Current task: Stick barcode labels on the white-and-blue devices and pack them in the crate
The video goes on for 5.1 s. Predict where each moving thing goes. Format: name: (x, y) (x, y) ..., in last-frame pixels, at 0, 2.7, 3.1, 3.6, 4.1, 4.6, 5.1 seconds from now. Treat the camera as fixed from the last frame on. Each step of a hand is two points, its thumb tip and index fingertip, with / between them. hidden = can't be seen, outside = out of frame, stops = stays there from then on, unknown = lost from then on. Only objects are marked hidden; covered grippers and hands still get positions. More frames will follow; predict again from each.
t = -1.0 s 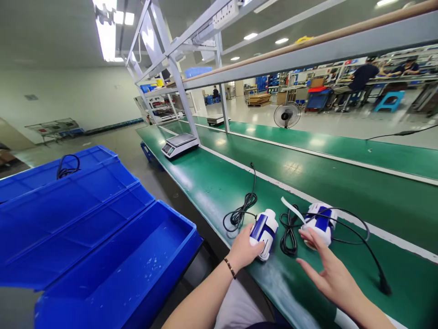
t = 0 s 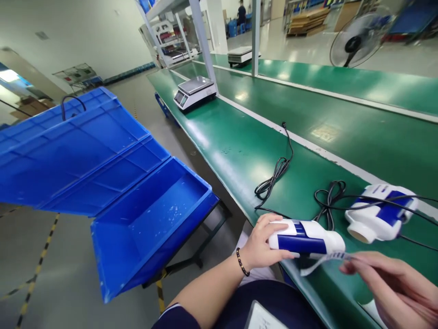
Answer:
barcode label: hidden (312, 250) (308, 249) (298, 243) (298, 242) (294, 241) (290, 227)
left hand: (297, 261)/(289, 228) (287, 242)/(289, 228) (294, 263)/(288, 227) (292, 265)/(287, 226) (298, 254)/(293, 224) (289, 257)/(294, 232) (287, 245)/(295, 215)

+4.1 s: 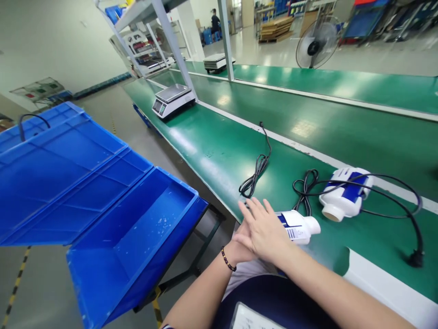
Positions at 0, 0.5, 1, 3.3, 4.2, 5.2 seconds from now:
white-and-blue corded device: (289, 228) (283, 228) (281, 223) hidden hidden hidden
white-and-blue corded device: (346, 193) (346, 193) (346, 193) (346, 193) (278, 209) (269, 222)
white-and-blue corded device: hidden outside outside (321, 130) (339, 202) (338, 193)
white label backing sheet: (390, 291) (390, 291) (390, 291) (390, 291) (390, 291) (405, 305)
barcode label: (285, 232) (283, 237) (279, 225) hidden hidden hidden
left hand: (283, 244)/(276, 216) (275, 248)/(276, 223) (274, 237)/(276, 207) (217, 190)/(220, 185) (276, 226)/(293, 216) outside
right hand: (233, 232)/(239, 202) (302, 206)/(293, 208) (294, 197)/(292, 210) (335, 96)/(337, 95) (356, 191)/(341, 189) outside

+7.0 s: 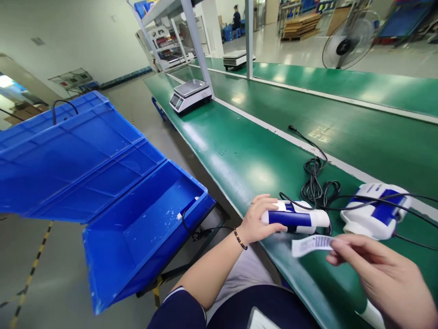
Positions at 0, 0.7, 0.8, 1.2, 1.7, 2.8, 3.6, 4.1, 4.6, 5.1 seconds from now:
barcode label: (313, 244) (284, 218) (284, 217) (282, 217) (281, 214) (284, 218) (282, 215) (294, 217) (290, 219) (299, 228)
left hand: (290, 233)/(280, 209) (289, 233)/(279, 211) (289, 232)/(279, 210) (283, 233)/(279, 210) (284, 226)/(279, 211) (264, 206)/(279, 211) (270, 213)/(280, 211) (273, 216)/(274, 203) (267, 211)/(273, 208) (295, 241)/(296, 208)
right hand: (331, 244)/(331, 245) (306, 225)/(311, 229) (307, 225)/(313, 228) (307, 224)/(313, 228) (308, 227)/(315, 229) (308, 226)/(313, 228) (327, 223)/(336, 230) (238, 208)/(248, 191) (307, 200)/(295, 194) (310, 187)/(300, 195)

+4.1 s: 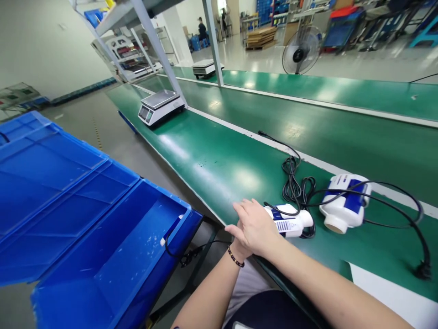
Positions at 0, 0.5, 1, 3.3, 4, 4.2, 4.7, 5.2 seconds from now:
white label backing sheet: (396, 300) (396, 300) (396, 300) (396, 300) (417, 319) (412, 317) (418, 323) (404, 298)
left hand: (261, 226)/(260, 211) (254, 222)/(260, 217) (286, 246)/(281, 213) (177, 191)/(177, 185) outside outside outside outside
right hand: (224, 225)/(233, 204) (289, 203)/(278, 198) (290, 189)/(283, 197) (347, 268)/(330, 252) outside outside outside unknown

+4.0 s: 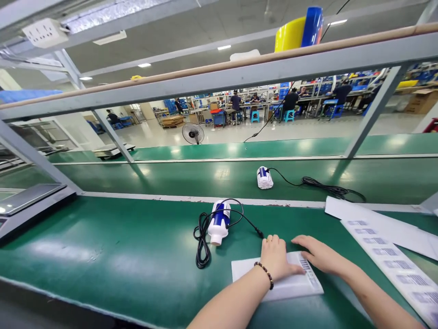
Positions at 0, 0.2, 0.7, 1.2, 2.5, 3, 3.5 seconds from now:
white-and-blue corded device: (219, 222) (219, 222) (219, 222) (219, 222) (220, 220) (242, 233) hidden
white label backing sheet: (277, 277) (276, 278) (275, 280) (260, 268) hidden hidden hidden
barcode label: (308, 271) (306, 272) (309, 273) (319, 278) hidden (225, 155) hidden
left hand: (300, 264)/(285, 250) (303, 268)/(289, 257) (295, 265)/(293, 261) (284, 261)/(285, 264) (222, 241)/(219, 226) (240, 251)/(233, 224) (213, 225)/(203, 213)
right hand: (305, 253)/(292, 243) (305, 255)/(291, 248) (304, 257)/(303, 265) (338, 282)/(320, 277) unknown

